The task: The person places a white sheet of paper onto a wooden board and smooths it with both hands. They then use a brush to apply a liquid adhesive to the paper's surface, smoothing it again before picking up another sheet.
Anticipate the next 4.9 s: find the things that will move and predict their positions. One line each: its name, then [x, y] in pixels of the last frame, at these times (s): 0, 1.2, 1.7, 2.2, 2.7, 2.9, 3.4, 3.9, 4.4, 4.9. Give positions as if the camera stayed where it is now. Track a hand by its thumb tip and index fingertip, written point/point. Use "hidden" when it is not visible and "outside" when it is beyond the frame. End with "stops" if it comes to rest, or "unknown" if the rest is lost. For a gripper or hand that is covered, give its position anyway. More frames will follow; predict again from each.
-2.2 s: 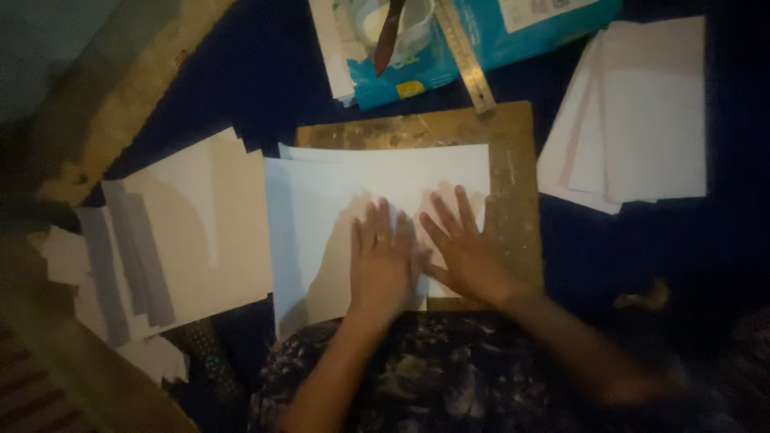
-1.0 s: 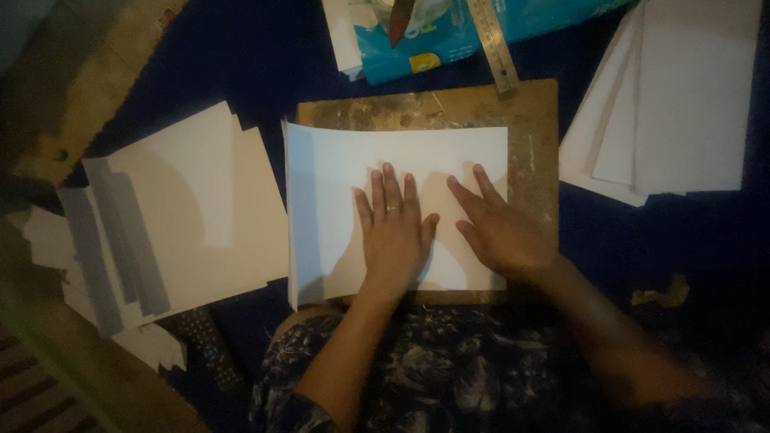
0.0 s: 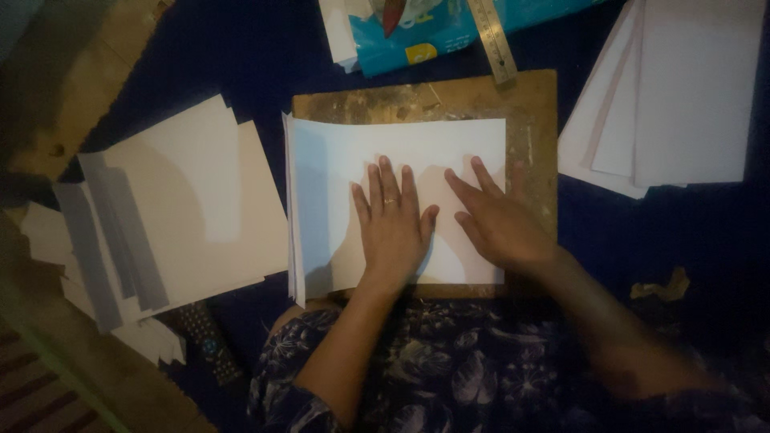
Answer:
right hand: [458, 211]/[454, 168] [477, 188]/[472, 149] [452, 207]/[448, 166] [453, 208]/[448, 166] [455, 204]/[455, 162] stops

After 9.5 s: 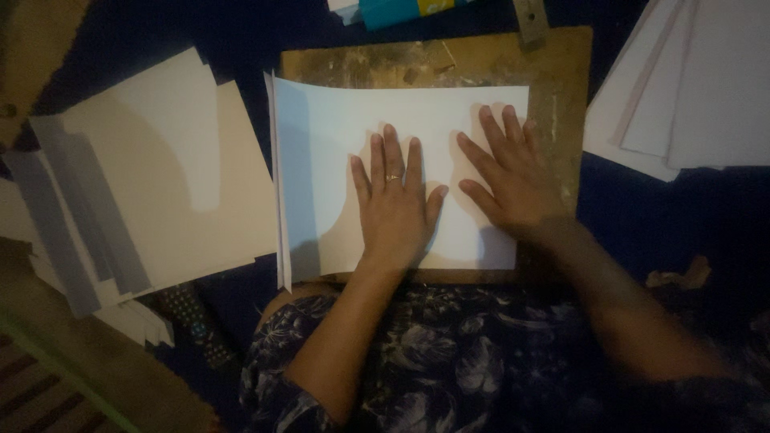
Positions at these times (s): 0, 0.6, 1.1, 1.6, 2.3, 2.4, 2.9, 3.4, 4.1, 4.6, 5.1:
white paper sheet with folded flap: [162, 166] [162, 166] [162, 166] [162, 166] [162, 166] [162, 166] [162, 166] [162, 166] [162, 166] [159, 180] [146, 175]
left hand: [444, 187]/[412, 139] [444, 189]/[412, 140] [443, 188]/[411, 140] [444, 187]/[412, 139] [445, 189]/[411, 140] [444, 189]/[411, 138] [447, 196]/[409, 142] [440, 191]/[410, 142] [409, 177]/[396, 133] [277, 182]/[208, 160] [209, 188]/[207, 192]
right hand: [462, 184]/[463, 134] [463, 186]/[463, 135] [464, 186]/[464, 137] [464, 185]/[464, 136] [464, 182]/[468, 131] [480, 166]/[488, 114] [632, 129]/[581, 78] [621, 132]/[578, 80] [416, 252]/[413, 187] [418, 251]/[416, 189] [422, 245]/[421, 183]

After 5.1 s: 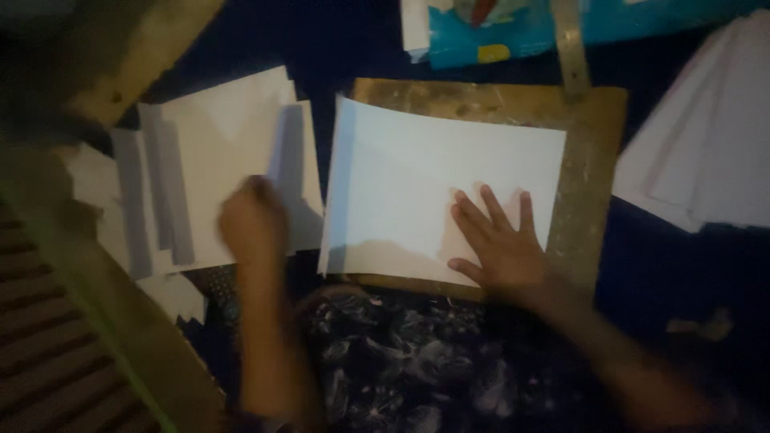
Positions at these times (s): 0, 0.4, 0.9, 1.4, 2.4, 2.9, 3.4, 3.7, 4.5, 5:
white paper sheet with folded flap: [223, 166] [372, 157] [402, 204] [443, 203] stops
left hand: [272, 185]/[268, 189] [437, 212]/[421, 185] [466, 200]/[437, 158] [472, 205]/[447, 157] [473, 207]/[449, 158] stops
right hand: [451, 265]/[458, 207] [452, 265]/[451, 207] [471, 260]/[473, 213] [505, 221]/[504, 176] [491, 224]/[495, 181] [490, 225]/[494, 181] [502, 217]/[495, 180] stops

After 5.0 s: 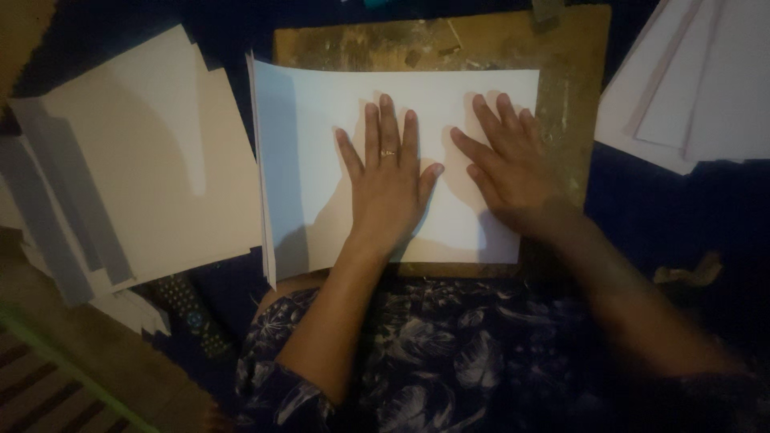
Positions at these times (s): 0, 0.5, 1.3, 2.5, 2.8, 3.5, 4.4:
right hand: [470, 169]/[456, 130] [469, 170]/[455, 130] [491, 141]/[487, 99] [638, 117]/[582, 49] [589, 138]/[573, 64] [559, 156]/[552, 82] [617, 170]/[601, 63]

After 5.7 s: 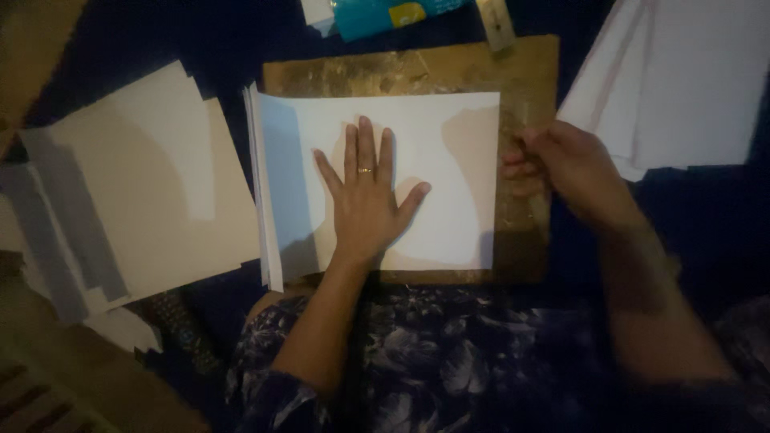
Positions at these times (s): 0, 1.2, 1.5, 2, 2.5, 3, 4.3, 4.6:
white paper sheet with folded flap: [381, 183] [416, 144] stops
left hand: [427, 186]/[384, 131] [447, 126]/[413, 86] [444, 120]/[409, 83] [445, 126]/[415, 89] [440, 137]/[407, 95] [449, 143]/[413, 97] [447, 150]/[408, 99] [448, 150]/[410, 99]
right hand: [527, 129]/[511, 141] [517, 155]/[516, 169] [508, 145]/[509, 161] [494, 168]/[504, 146] [485, 177]/[506, 152] [530, 178]/[534, 167] outside outside

